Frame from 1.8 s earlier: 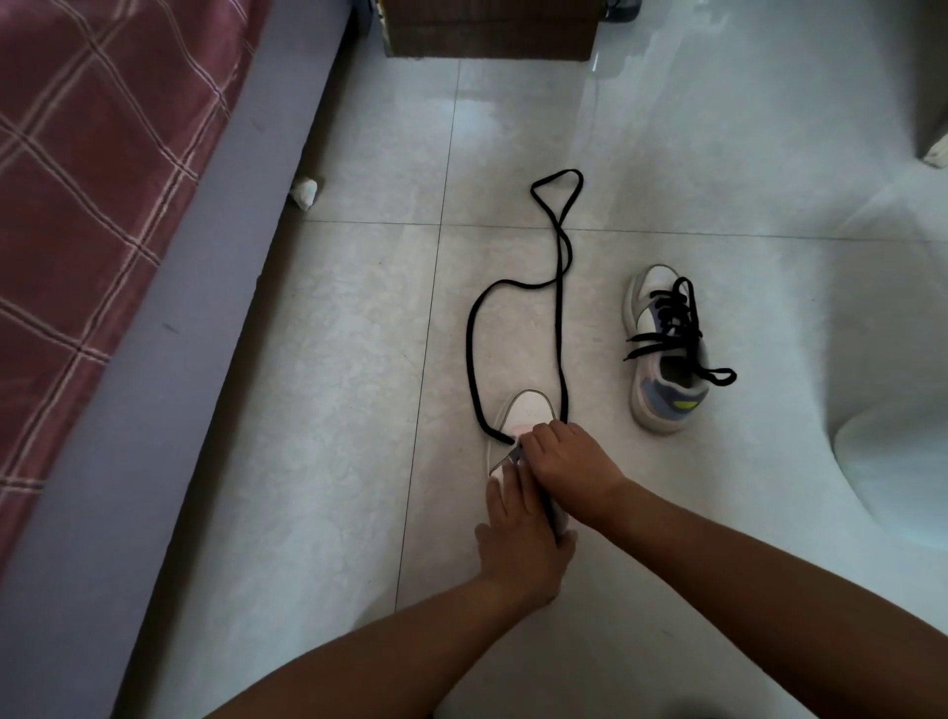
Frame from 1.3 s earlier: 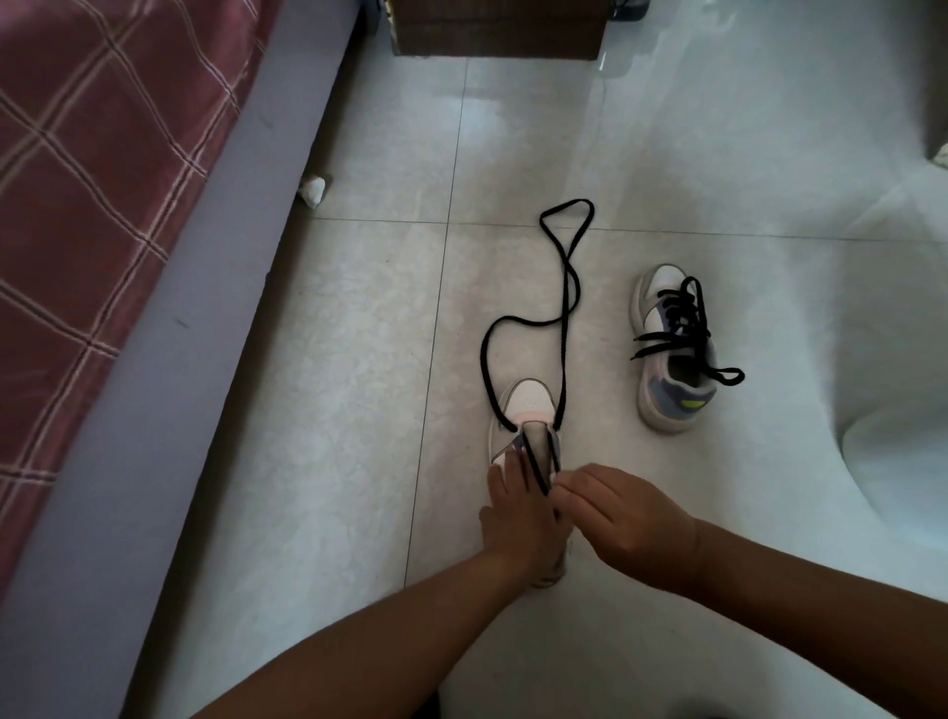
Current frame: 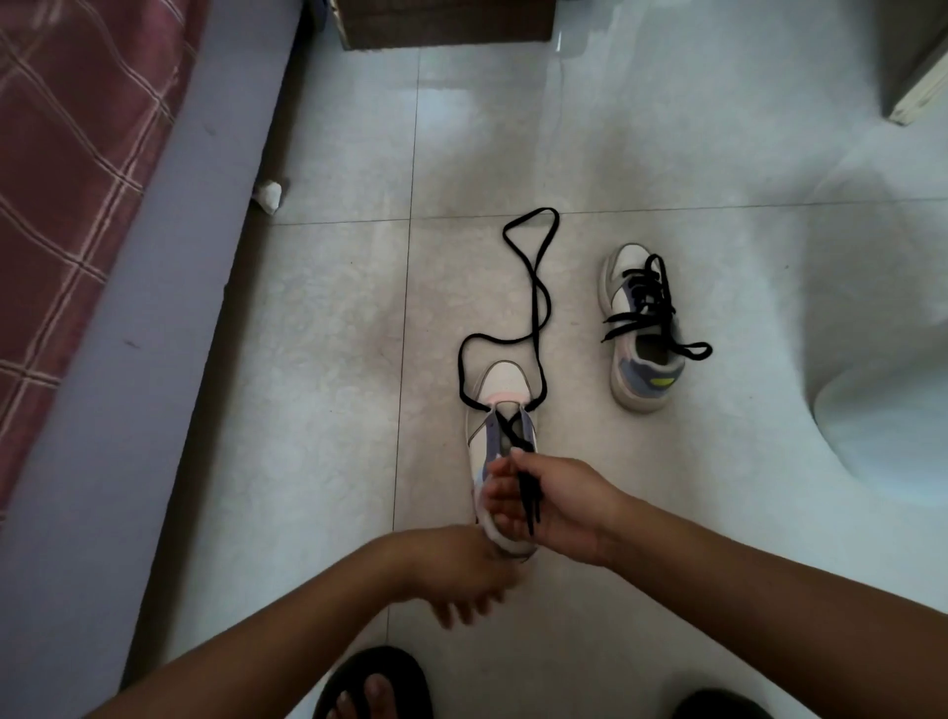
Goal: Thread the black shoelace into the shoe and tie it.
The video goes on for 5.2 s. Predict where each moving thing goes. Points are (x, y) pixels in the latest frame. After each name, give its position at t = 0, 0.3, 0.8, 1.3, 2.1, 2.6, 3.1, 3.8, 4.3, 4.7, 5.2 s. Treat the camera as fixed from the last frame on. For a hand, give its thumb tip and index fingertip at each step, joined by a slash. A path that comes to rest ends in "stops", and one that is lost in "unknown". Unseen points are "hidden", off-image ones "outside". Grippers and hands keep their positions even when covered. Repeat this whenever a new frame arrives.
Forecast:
white and blue sneaker: (504, 449) (504, 443) (505, 434) (506, 426) (504, 420) (506, 460) (494, 480) (486, 503) (479, 540) (468, 536) (485, 525)
black shoelace: (532, 335) (534, 335) (541, 403) (547, 468) (533, 403) (568, 470) (556, 485) (546, 522) (539, 557) (533, 586) (560, 424)
right hand: (508, 454)/(490, 474) (515, 440)/(511, 465) unknown

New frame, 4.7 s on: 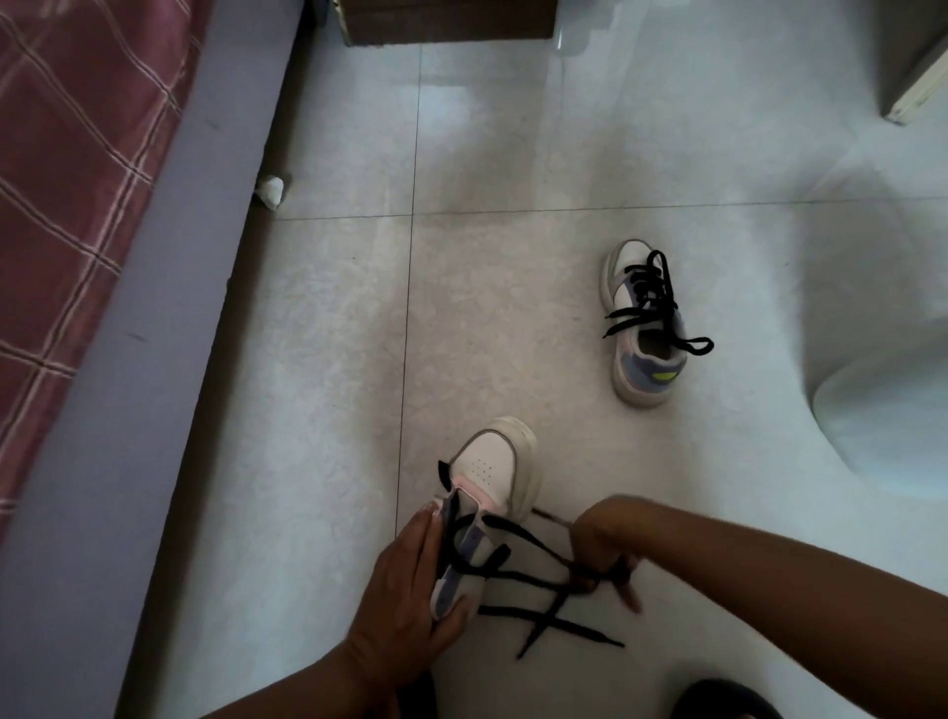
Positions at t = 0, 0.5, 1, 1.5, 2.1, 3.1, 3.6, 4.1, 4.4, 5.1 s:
black shoelace: (536, 578) (564, 418) (551, 402) (568, 430) (559, 410) (539, 446) (518, 448) (514, 450) (509, 453) (510, 457)
left hand: (472, 579)/(437, 509) (514, 584)/(469, 500) (522, 397)/(511, 380) (501, 318)/(500, 356) (492, 325)/(497, 331) (511, 300)/(510, 329) (534, 262)/(513, 314) (527, 264)/(513, 314) (510, 266)/(497, 314) (495, 311)/(485, 352)
right hand: (596, 593)/(626, 594) (572, 312)/(584, 291) (543, 301)/(542, 304) (586, 334)/(562, 332) (575, 330)/(554, 342) (538, 397)/(524, 407) (514, 432)/(509, 435) (515, 447)/(513, 441) (513, 462)/(522, 481) (508, 467)/(502, 465)

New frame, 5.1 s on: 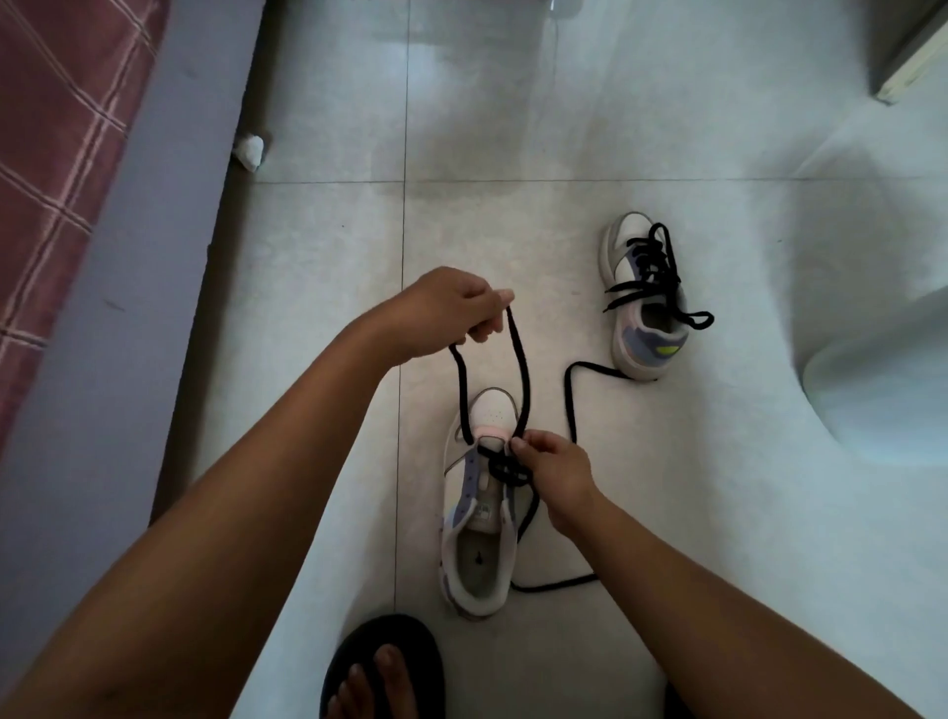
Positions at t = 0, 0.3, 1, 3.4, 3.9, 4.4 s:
white and blue sneaker: (481, 503) (482, 495) (481, 487) (475, 388) (475, 387) (480, 380)
black shoelace: (518, 431) (512, 426) (502, 450) (454, 460) (503, 446) (498, 424)
left hand: (509, 280)/(499, 323) (499, 313)/(500, 346) (491, 364)/(488, 399) (479, 401)/(492, 425) (487, 410)/(445, 374) (494, 392)/(441, 368)
right hand: (512, 441)/(506, 440) (511, 434)/(504, 433) (497, 421)/(511, 443) (520, 427)/(514, 435) (484, 365)/(471, 386) (505, 423)/(498, 448)

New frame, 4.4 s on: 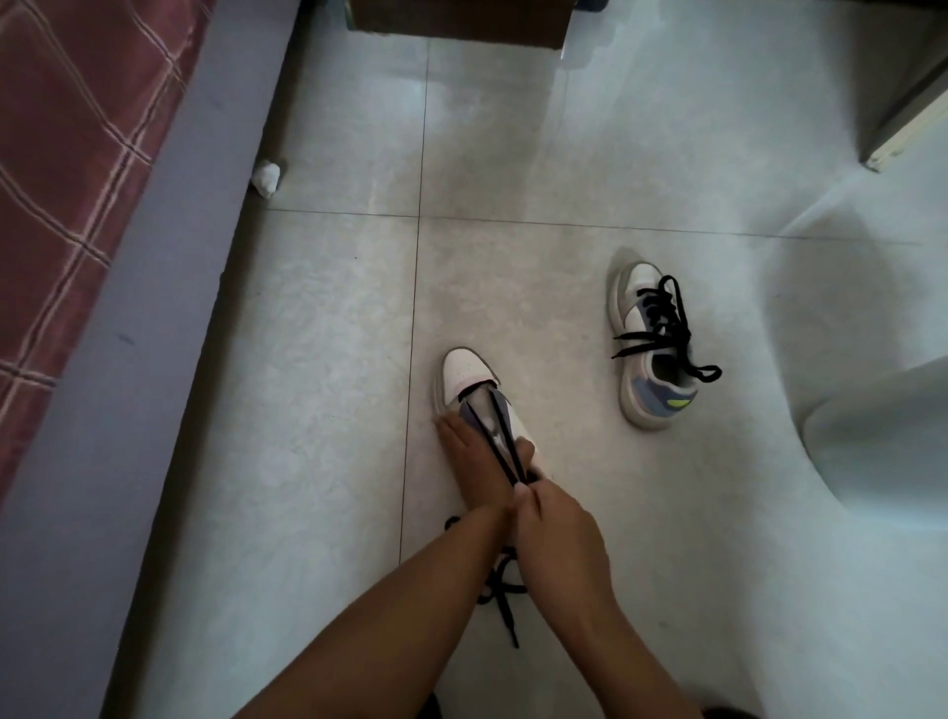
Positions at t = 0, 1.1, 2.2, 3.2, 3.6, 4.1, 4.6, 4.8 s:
white and blue sneaker: (490, 424) (487, 478) (486, 479) (486, 481) (495, 470) (491, 484) stops
black shoelace: (515, 477) (527, 480) (507, 482) (504, 469) (499, 488) (527, 523) (526, 537) (512, 534)
left hand: (505, 437)/(451, 410) (509, 493)/(451, 444) (508, 495)/(454, 451) (513, 485)/(454, 434) (511, 480)/(459, 423) (524, 495)/(461, 429) (501, 493)/(499, 486) (522, 501)/(516, 502)
right hand: (523, 478)/(514, 502) (503, 416)/(511, 416) (509, 422)/(510, 429) (503, 468)/(522, 492) (505, 515)/(501, 500) (507, 429)/(514, 430) (524, 471)/(523, 503) (510, 451)/(510, 484)

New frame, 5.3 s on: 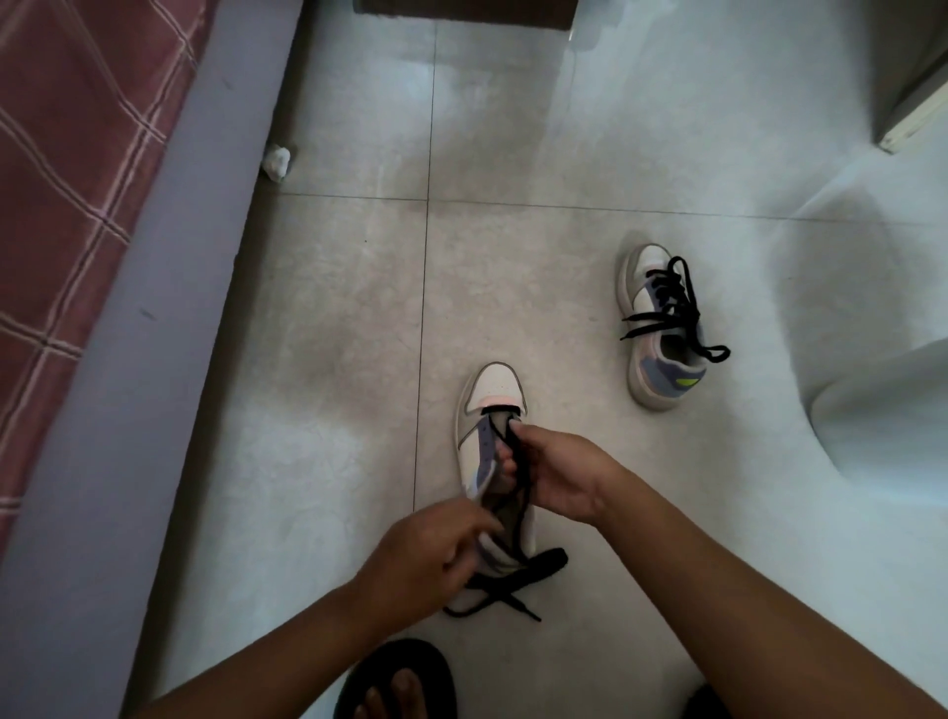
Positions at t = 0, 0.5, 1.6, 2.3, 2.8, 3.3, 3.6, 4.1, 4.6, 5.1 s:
black shoelace: (521, 504) (536, 488) (589, 423) (730, 433) (500, 413) (493, 397) (494, 399) (493, 401) stops
left hand: (474, 532)/(500, 525) (496, 436)/(507, 448) outside unknown
right hand: (505, 427)/(495, 444) (528, 435)/(518, 439) outside/(866, 117) outside (605, 387)/(611, 398) (539, 376)/(539, 372) (549, 393)/(552, 397) (516, 410)/(529, 398) (513, 411)/(520, 404) (502, 411)/(524, 417)

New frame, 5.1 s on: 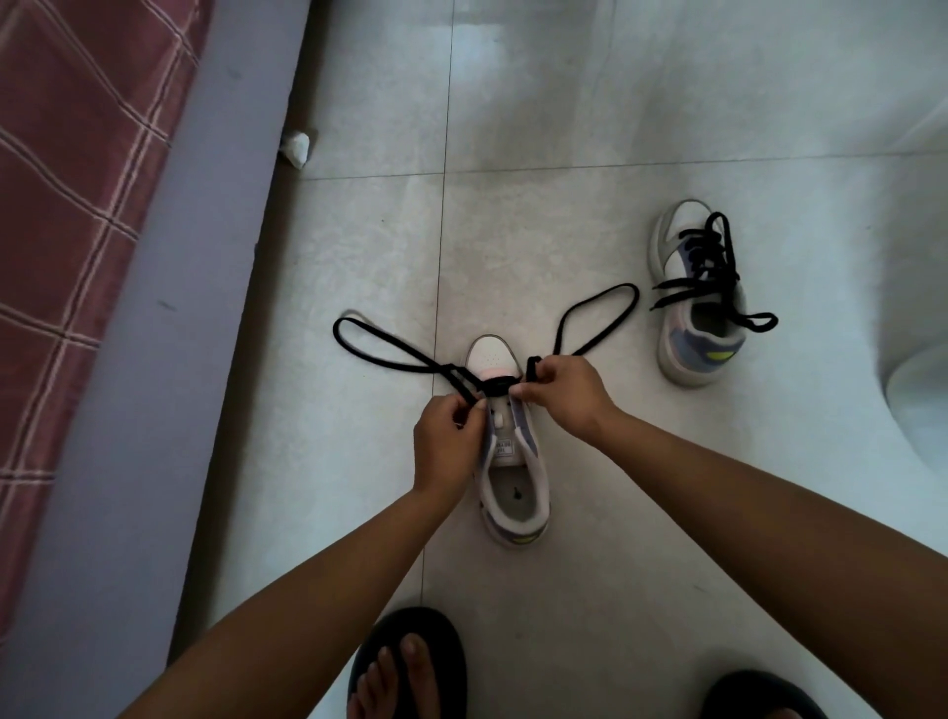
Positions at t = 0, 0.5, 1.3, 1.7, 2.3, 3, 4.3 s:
white and blue sneaker: (507, 439) (501, 441) (502, 445) (498, 451) (494, 453) (489, 453) (527, 475)
black shoelace: (498, 385) (497, 385) (499, 385) (494, 388) (498, 388) (494, 384) (515, 398)
left hand: (478, 401)/(476, 409) (508, 418)/(478, 379) (497, 422)/(485, 401) (474, 423)/(473, 388) (478, 425)/(475, 399) (482, 410)/(468, 399) (512, 420)/(520, 413)
right hand: (510, 390)/(534, 396) (522, 383)/(531, 347) (507, 411)/(521, 400) (524, 410)/(506, 380) (532, 413)/(520, 400) (524, 428)/(517, 423) (531, 414)/(529, 409)

